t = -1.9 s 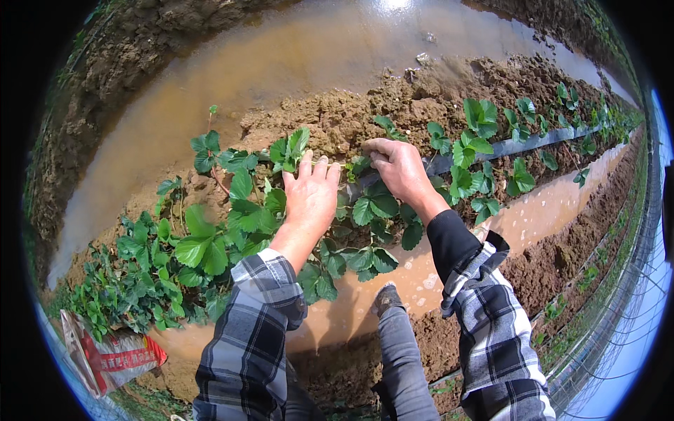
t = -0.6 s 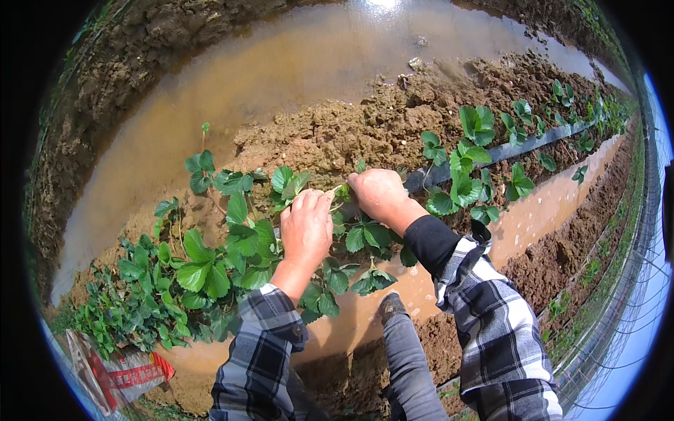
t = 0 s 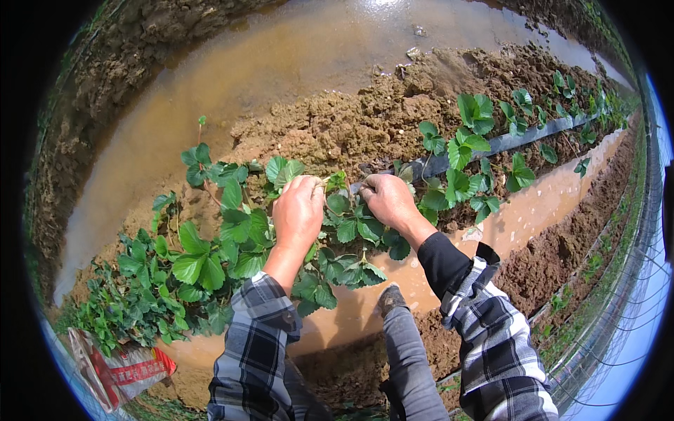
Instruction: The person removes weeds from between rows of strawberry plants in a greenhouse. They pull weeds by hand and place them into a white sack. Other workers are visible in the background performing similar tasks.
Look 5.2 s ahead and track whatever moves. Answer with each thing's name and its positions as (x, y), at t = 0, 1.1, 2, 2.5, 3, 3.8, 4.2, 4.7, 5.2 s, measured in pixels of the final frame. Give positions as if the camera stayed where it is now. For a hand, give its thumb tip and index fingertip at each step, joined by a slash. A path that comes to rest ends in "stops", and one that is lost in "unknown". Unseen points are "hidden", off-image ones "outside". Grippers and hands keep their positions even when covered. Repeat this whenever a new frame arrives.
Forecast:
bunch of leaves and stems: (398, 175) (376, 129) (417, 121) (335, 334) (330, 337) (338, 336) (332, 335) (337, 332) (363, 317)
left hand: (321, 190)/(318, 183) (317, 187)/(319, 178) (317, 193)/(318, 182) (319, 206)/(317, 192) (324, 204)/(318, 193) (403, 206)/(400, 188) (312, 198)/(310, 192) (325, 192)/(319, 188) (366, 310)/(363, 308)
right hand: (361, 191)/(367, 189) (362, 166)/(365, 168) (390, 148)/(395, 145) (333, 315)/(328, 316) (324, 324)/(319, 325) (330, 317)/(324, 318) (329, 315)/(330, 320) (334, 312)/(333, 315) (358, 291)/(352, 289)

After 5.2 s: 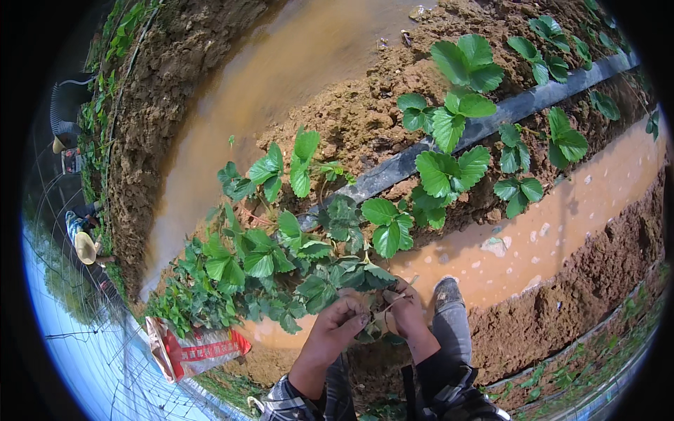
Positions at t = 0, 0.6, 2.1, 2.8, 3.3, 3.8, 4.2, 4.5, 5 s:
bunch of leaves and stems: (377, 319) (346, 368) (312, 353) (349, 320) (329, 243) (329, 269) stops
left hand: (365, 315)/(363, 313) (346, 357)/(344, 354) (312, 341)/(311, 339) (333, 321)/(338, 311) (321, 224)/(318, 203) (316, 245)/(316, 233) (318, 247)/(316, 238) stops
right hand: (387, 288)/(380, 286) (335, 192)/(341, 190) (371, 194)/(367, 191) (328, 345)/(329, 324) (373, 233)/(374, 225) (351, 245)/(359, 247) (361, 274)/(365, 266) (347, 224)/(360, 221) (361, 248)/(362, 243)

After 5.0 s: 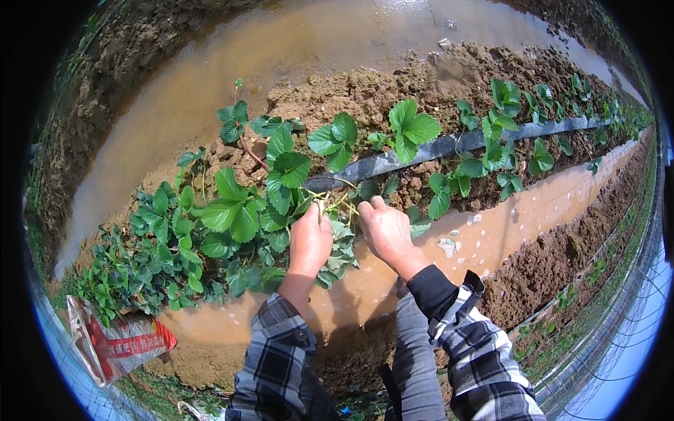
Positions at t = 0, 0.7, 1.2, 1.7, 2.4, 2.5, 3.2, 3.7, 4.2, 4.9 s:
bunch of leaves and stems: (336, 240) (336, 240) (336, 241) (336, 241) (350, 252) (355, 255) (361, 255) (357, 254) (338, 281) (313, 351)
left hand: (325, 216)/(321, 208) (327, 217)/(321, 206) (323, 219)/(319, 208) (323, 222)/(322, 210) (344, 235)/(340, 231) (349, 237)/(344, 236) (350, 241)/(346, 235) (349, 240)/(340, 225) (344, 277)/(343, 268) (297, 341)/(300, 332)
right hand: (368, 218)/(369, 213) (361, 201)/(368, 197) (350, 262)/(360, 265) (352, 185)/(362, 187) (351, 199)/(350, 188) (348, 193)/(348, 188) (354, 197)/(351, 192) (367, 176)/(368, 176) (355, 304)/(350, 293) (334, 231)/(328, 212)

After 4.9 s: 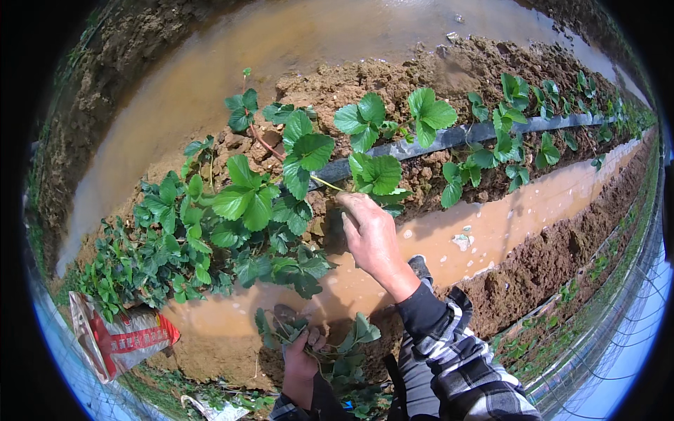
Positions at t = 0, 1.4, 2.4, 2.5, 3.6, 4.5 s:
bunch of leaves and stems: (321, 342) (287, 374) (297, 372) stops
dark-leaved sprig with reddish runner: (242, 109) (242, 109) (244, 113) (244, 114) (259, 154) (331, 96)
left hand: (305, 333)/(308, 323) (272, 361)/(282, 351) (282, 359)/(291, 350) (282, 359)/(292, 350) (286, 358)/(293, 352) (283, 354)/(289, 344)
right hand: (346, 219)/(340, 200) (296, 154)/(305, 143) (287, 154)/(293, 147) (286, 155)/(293, 148) (301, 157)/(304, 156) (326, 152)/(325, 147)

